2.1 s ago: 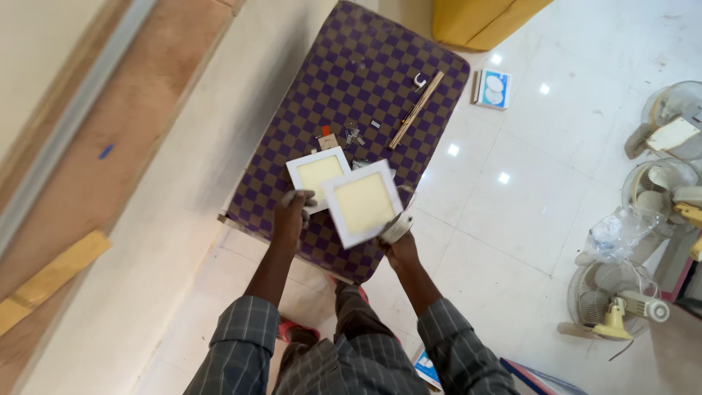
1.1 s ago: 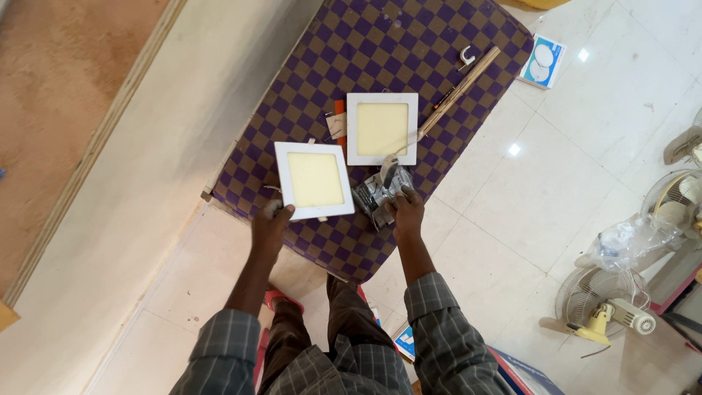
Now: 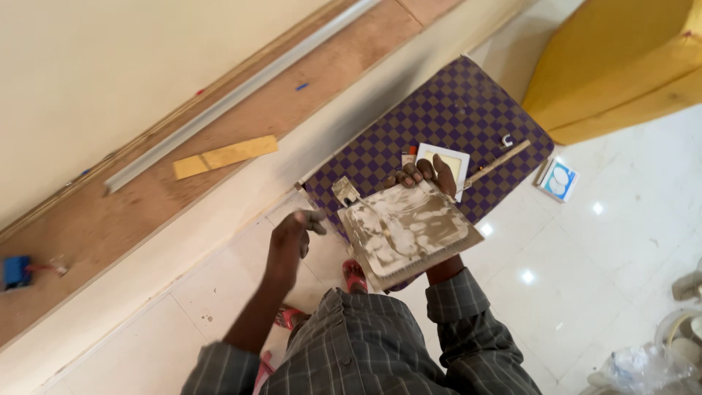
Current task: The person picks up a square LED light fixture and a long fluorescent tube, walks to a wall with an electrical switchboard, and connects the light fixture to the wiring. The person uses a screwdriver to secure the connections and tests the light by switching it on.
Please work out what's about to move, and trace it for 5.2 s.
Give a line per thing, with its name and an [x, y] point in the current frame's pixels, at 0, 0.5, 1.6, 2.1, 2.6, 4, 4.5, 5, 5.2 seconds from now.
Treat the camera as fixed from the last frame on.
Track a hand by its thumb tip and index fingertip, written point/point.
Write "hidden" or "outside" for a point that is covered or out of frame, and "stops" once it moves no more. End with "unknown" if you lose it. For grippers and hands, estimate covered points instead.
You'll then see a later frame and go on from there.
square white LED panel light with stained metal back: [409, 233] [286, 182] [141, 162] [104, 179] [121, 163] outside outside outside outside
small grey LED driver box with wire leads: [346, 192] [77, 209] outside outside outside outside outside outside outside
left hand: [309, 219]/[327, 220] [99, 225]/[103, 210] outside outside outside outside outside outside outside
right hand: [441, 162]/[431, 183] [292, 111]/[270, 131] [186, 108]/[175, 104] [144, 101]/[140, 131] [126, 107]/[153, 130] outside outside outside outside

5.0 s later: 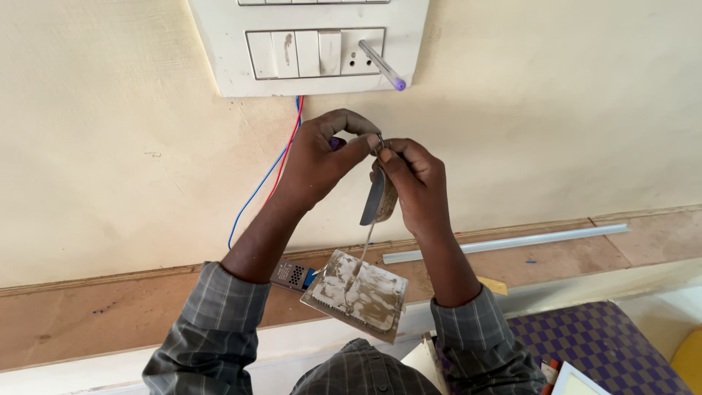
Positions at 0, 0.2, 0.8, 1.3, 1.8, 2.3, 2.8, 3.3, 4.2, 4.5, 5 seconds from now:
small grey LED driver box with wire leads: [380, 194] [381, 198] [394, 213] [392, 211] [398, 215] [399, 216] [386, 208] [382, 214] [372, 220] [382, 219] [388, 220]
left hand: [370, 141]/[371, 139] [372, 144]/[371, 142] [366, 157]/[370, 145] [376, 160]/[378, 150] [378, 166]/[379, 153] [341, 141]/[335, 139] [358, 165]/[365, 153] [359, 174]/[358, 166] [318, 155]/[315, 154] [341, 172]/[349, 160] [357, 173]/[353, 169]
right hand: [385, 153]/[375, 152] [385, 155]/[377, 159] [391, 161]/[381, 174] [393, 158]/[379, 168] [396, 161]/[386, 174] [395, 163]/[390, 177] [385, 159]/[377, 169] [373, 168]/[369, 175] [368, 176]/[366, 183] [369, 165]/[362, 176] [377, 166]/[371, 180]

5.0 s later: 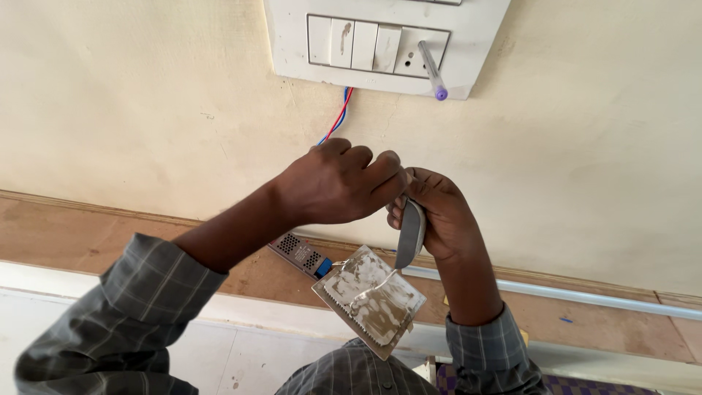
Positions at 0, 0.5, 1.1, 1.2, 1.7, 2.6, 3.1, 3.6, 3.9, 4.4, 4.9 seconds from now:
small grey LED driver box with wire leads: [410, 233] [398, 230] [375, 230] [372, 230] [382, 242] [383, 238] [377, 231] [379, 231] [378, 231] [374, 233] [375, 238]
left hand: [389, 177]/[385, 172] [390, 170]/[383, 168] [366, 180]/[356, 174] [360, 180]/[349, 177] [344, 189]/[350, 181] [363, 185]/[352, 172] [362, 185]/[345, 179] [338, 173]/[334, 165] [351, 181]/[354, 174] [357, 189]/[351, 180] [361, 191]/[359, 181]
right hand: [413, 175]/[404, 188] [403, 174]/[395, 184] [374, 179]/[368, 186] [367, 181]/[364, 190] [374, 183]/[368, 199] [380, 191]/[368, 193] [367, 191]/[370, 197] [372, 194]/[369, 200] [365, 197]/[366, 198] [362, 192]/[363, 197] [364, 195]/[369, 202]

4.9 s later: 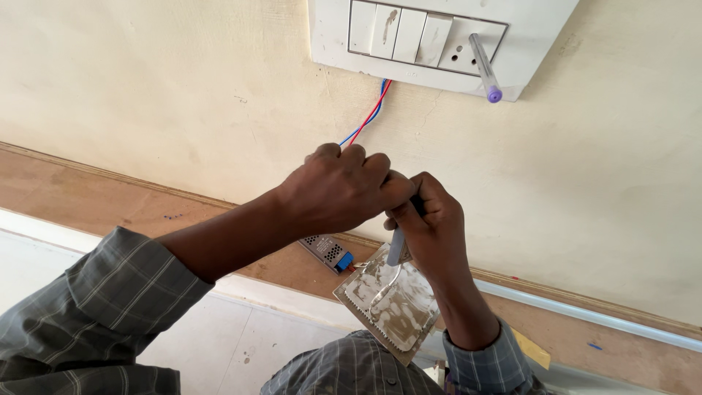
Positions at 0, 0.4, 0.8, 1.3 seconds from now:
left hand: [389, 190]/[388, 180] [342, 148]/[342, 138] [381, 197]/[390, 189] [394, 193]/[394, 181]
right hand: [392, 194]/[396, 203] [406, 203]/[401, 213] [406, 200]/[395, 211] [406, 194]/[400, 205]

